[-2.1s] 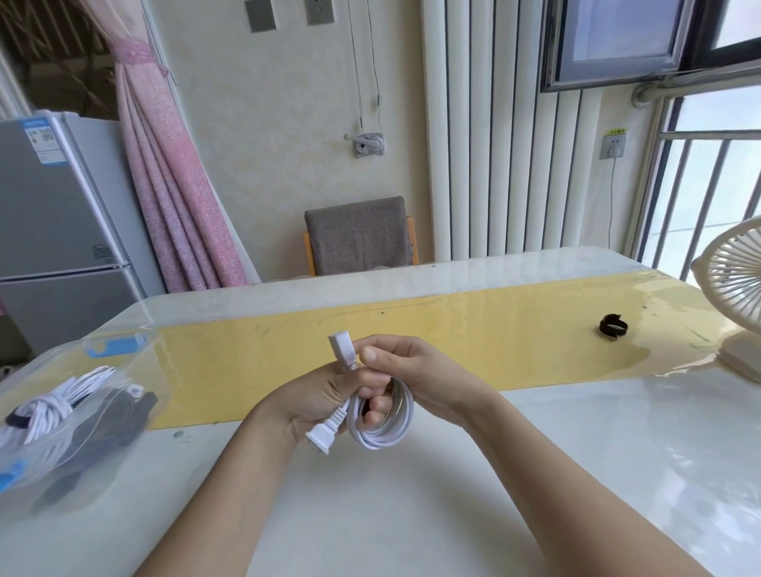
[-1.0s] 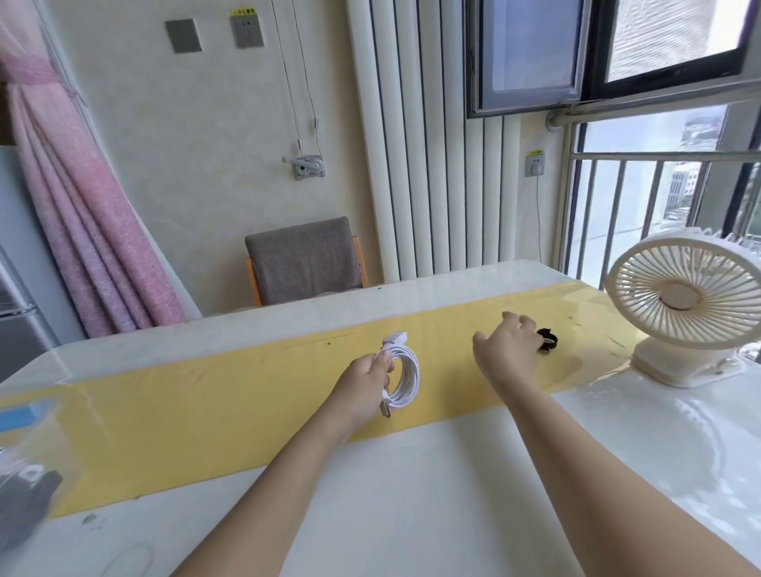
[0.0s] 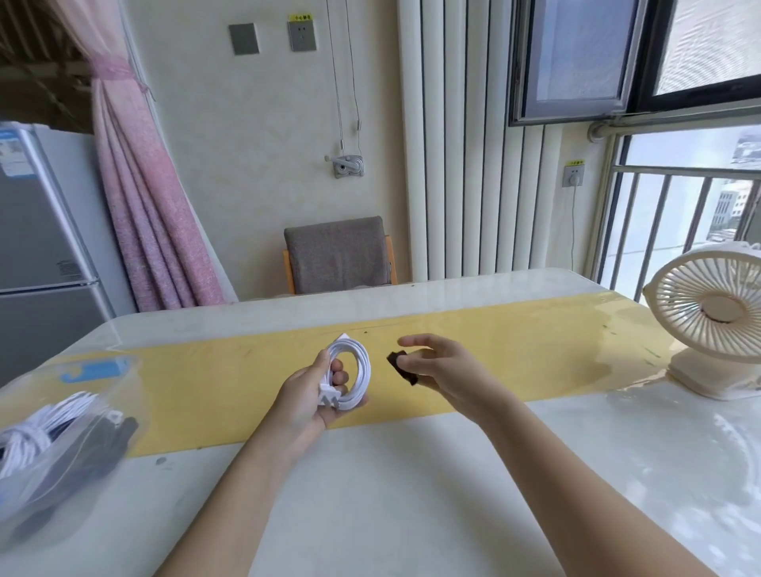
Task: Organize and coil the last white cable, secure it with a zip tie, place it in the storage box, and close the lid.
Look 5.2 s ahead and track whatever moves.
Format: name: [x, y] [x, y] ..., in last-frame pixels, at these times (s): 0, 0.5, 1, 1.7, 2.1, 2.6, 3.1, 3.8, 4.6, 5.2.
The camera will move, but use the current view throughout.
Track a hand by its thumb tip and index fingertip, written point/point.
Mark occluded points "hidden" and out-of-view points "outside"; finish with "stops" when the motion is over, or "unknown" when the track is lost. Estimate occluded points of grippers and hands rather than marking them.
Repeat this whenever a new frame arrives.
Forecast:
white coiled power cable: [346, 374] [349, 371] [351, 374] [350, 383] [384, 397] [359, 375] [355, 379] [382, 361] [381, 380] [368, 366]
black velcro tie: [403, 368] [387, 369] [384, 376] [378, 372] [384, 399] [407, 352] [387, 399] [376, 405] [388, 408] [364, 383]
left hand: [331, 349]/[346, 369] [339, 345]/[362, 349] [342, 348]/[375, 359] [346, 356]/[372, 370] [381, 364]/[380, 397] [344, 350]/[362, 364] [343, 353]/[345, 381] [377, 369]/[382, 379] [374, 348]/[392, 382] [345, 339]/[357, 372]
right hand: [396, 363]/[396, 347] [389, 362]/[377, 340] [387, 367]/[371, 354] [393, 356]/[389, 366] [389, 365]/[395, 368] [402, 345]/[409, 323] [391, 355]/[380, 368] [370, 368]/[368, 374] [369, 369]/[382, 374] [373, 379]/[374, 390]

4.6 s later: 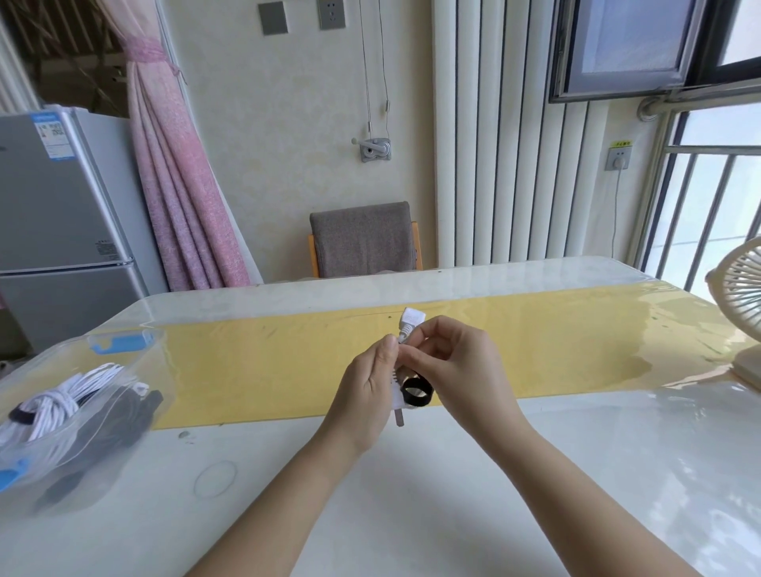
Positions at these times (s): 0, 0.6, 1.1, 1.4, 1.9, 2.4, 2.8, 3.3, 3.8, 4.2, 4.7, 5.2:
white coiled power cable: [407, 363] [392, 347] [400, 361] [406, 386] [407, 395] [407, 399] [408, 401] [409, 390] [401, 373] [402, 372] [405, 383] [408, 391]
black velcro tie: [416, 389] [391, 360] [398, 369] [408, 389] [408, 400] [416, 400] [414, 402] [408, 395] [397, 401] [402, 366] [406, 353] [415, 375]
left hand: [399, 328]/[418, 366] [369, 318]/[381, 354] [387, 333]/[378, 370] [406, 357]/[401, 394] [410, 362]/[398, 397] [410, 360]/[405, 394] [409, 358]/[401, 398] [407, 352]/[403, 361] [413, 355]/[398, 363] [404, 349]/[389, 361] [410, 357]/[393, 370] [415, 370]/[411, 346]
right hand: [394, 350]/[408, 355] [398, 361]/[398, 373] [390, 358]/[406, 317] [390, 385]/[386, 343] [408, 400]/[391, 366] [394, 420]/[399, 369] [393, 415]/[400, 370] [392, 397]/[428, 380] [398, 373]/[414, 371] [385, 389]/[379, 360] [410, 357]/[405, 343] [418, 357]/[414, 341]

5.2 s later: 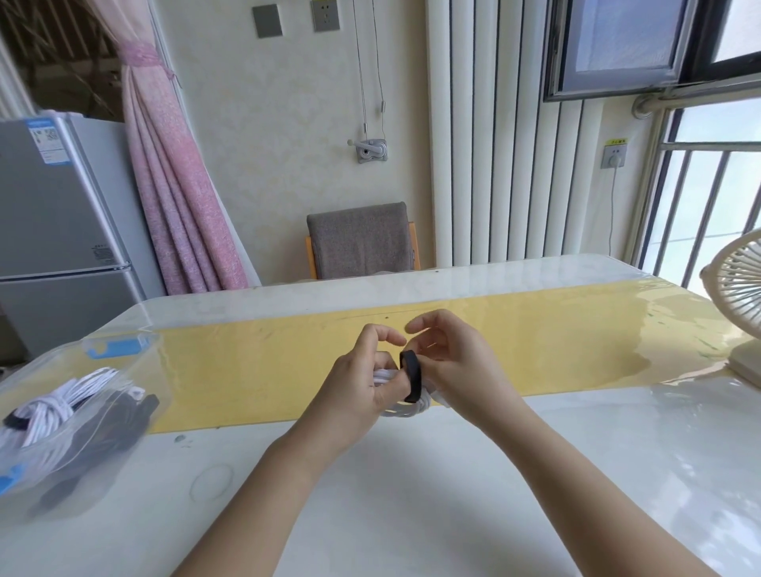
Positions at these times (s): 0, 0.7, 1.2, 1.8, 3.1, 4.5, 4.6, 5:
white coiled power cable: [403, 391] [410, 403] [406, 409] [397, 403] [385, 399] [394, 390] [398, 386] [392, 375]
black velcro tie: [410, 375] [402, 361] [408, 352] [405, 368] [387, 392] [397, 366] [401, 362] [403, 359]
left hand: [409, 370]/[405, 347] [418, 370]/[410, 350] [412, 366]/[407, 385] [405, 366]/[386, 375] [376, 363]/[378, 373] [401, 366]/[399, 363] [408, 365]/[404, 356] [408, 375]/[405, 354]
right hand: [413, 357]/[408, 341] [400, 347]/[413, 375] [414, 335]/[414, 350] [410, 357]/[391, 358] [386, 373]/[373, 373] [400, 379]/[394, 361] [405, 375]/[399, 354] [417, 356]/[404, 349]

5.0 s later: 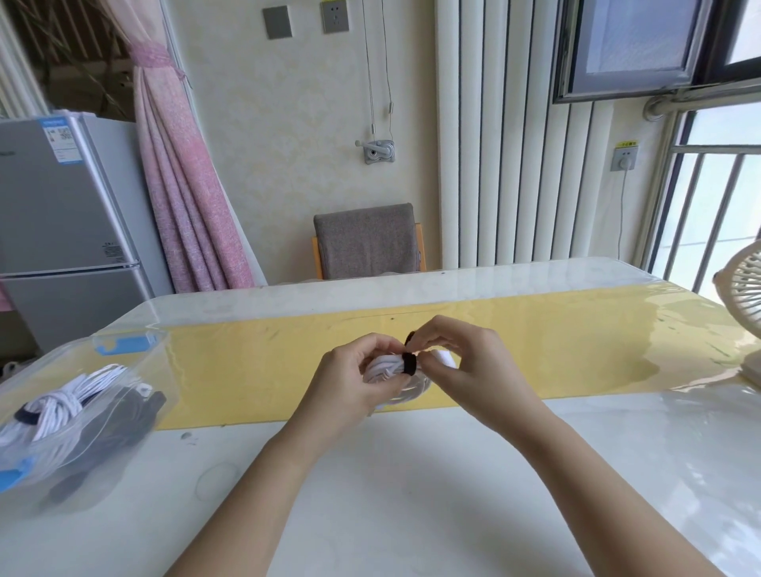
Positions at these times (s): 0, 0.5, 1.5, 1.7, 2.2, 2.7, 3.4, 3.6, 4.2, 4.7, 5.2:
white coiled power cable: [398, 376] [415, 376] [399, 382] [399, 381] [401, 385] [401, 380] [414, 390] [407, 390] [425, 343] [376, 370] [66, 380]
black velcro tie: [409, 360] [429, 367] [407, 358] [408, 355] [401, 352] [398, 343] [417, 362] [415, 357] [455, 327] [403, 352] [83, 385]
left hand: [413, 376]/[411, 355] [425, 384]/[420, 362] [412, 371]/[400, 357] [414, 366]/[416, 346] [400, 363]/[411, 350] [400, 353]/[412, 360] [405, 387]/[438, 369] [409, 367]/[416, 378] [413, 344]/[422, 354] [368, 370]/[376, 378] [77, 337]/[101, 357]
right hand: [424, 358]/[411, 350] [432, 346]/[426, 349] [410, 356]/[410, 360] [409, 362]/[409, 359] [406, 360]/[407, 356] [408, 356]/[399, 349] [413, 376]/[402, 356] [405, 363]/[405, 359] [438, 326]/[446, 346] [388, 348]/[404, 367] [266, 424]/[268, 401]

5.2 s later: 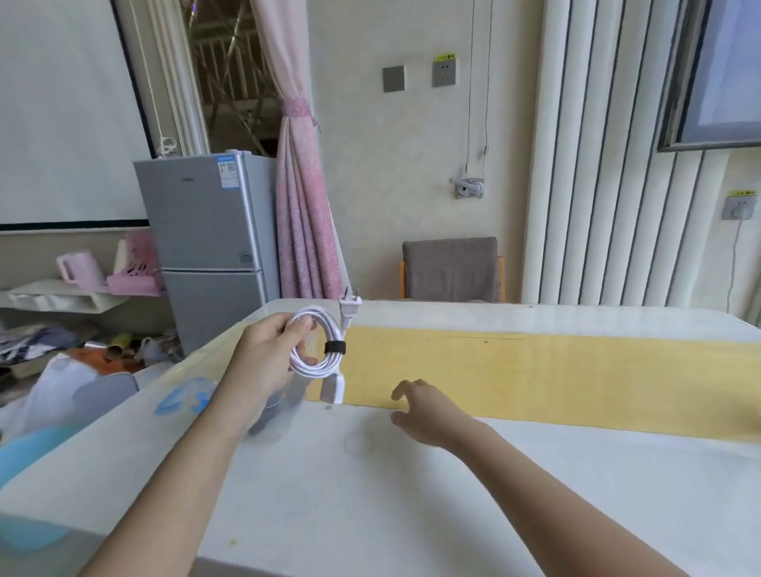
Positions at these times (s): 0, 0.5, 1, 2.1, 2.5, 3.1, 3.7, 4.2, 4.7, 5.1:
white coiled power cable: [317, 344] [250, 316] [279, 347] [274, 353] stops
black velcro tie: [335, 347] [263, 320] [289, 353] [285, 359] [285, 359] [285, 359] [285, 359] [285, 359] hidden hidden
clear box lid with blue handle: [190, 395] hidden hidden [174, 391] [181, 384] [170, 395] [152, 420] [137, 443] [98, 471] [161, 321]
left hand: [306, 319]/[313, 335] [245, 299]/[253, 305] [275, 331]/[259, 345] [174, 400]/[141, 405] [205, 407]/[179, 398] [187, 420]/[162, 414] [177, 444]/[151, 438] [116, 448]/[54, 461] [31, 507]/[28, 520] [136, 331]/[138, 332]
right hand: [394, 407]/[392, 391] [373, 404]/[375, 397] [342, 379]/[354, 384] [300, 397]/[284, 350] [294, 399]/[285, 349] [296, 401]/[286, 350] [296, 401]/[285, 350] [295, 403]/[283, 350] stops

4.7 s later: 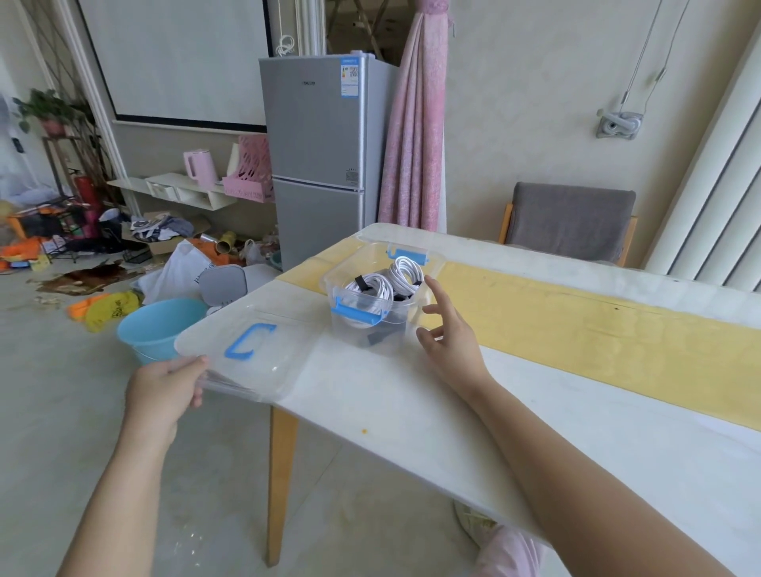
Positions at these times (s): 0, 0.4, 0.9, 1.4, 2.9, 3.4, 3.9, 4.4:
clear box lid with blue handle: [251, 341] [335, 219] [392, 273] [392, 263] [391, 281] [390, 271] stops
left hand: [208, 356]/[206, 366] [307, 224]/[308, 226] [399, 314]/[416, 297] [437, 286]/[418, 279] [389, 249]/[396, 246] [374, 265]/[385, 256] [358, 266]/[380, 266] [356, 265]/[380, 265]
right hand: [423, 331]/[423, 276] [423, 330]/[424, 275] [454, 293]/[447, 279] [444, 262]/[457, 257] [423, 245]/[414, 240] [359, 325]/[373, 279] [355, 301]/[373, 278] [366, 293]/[373, 277]

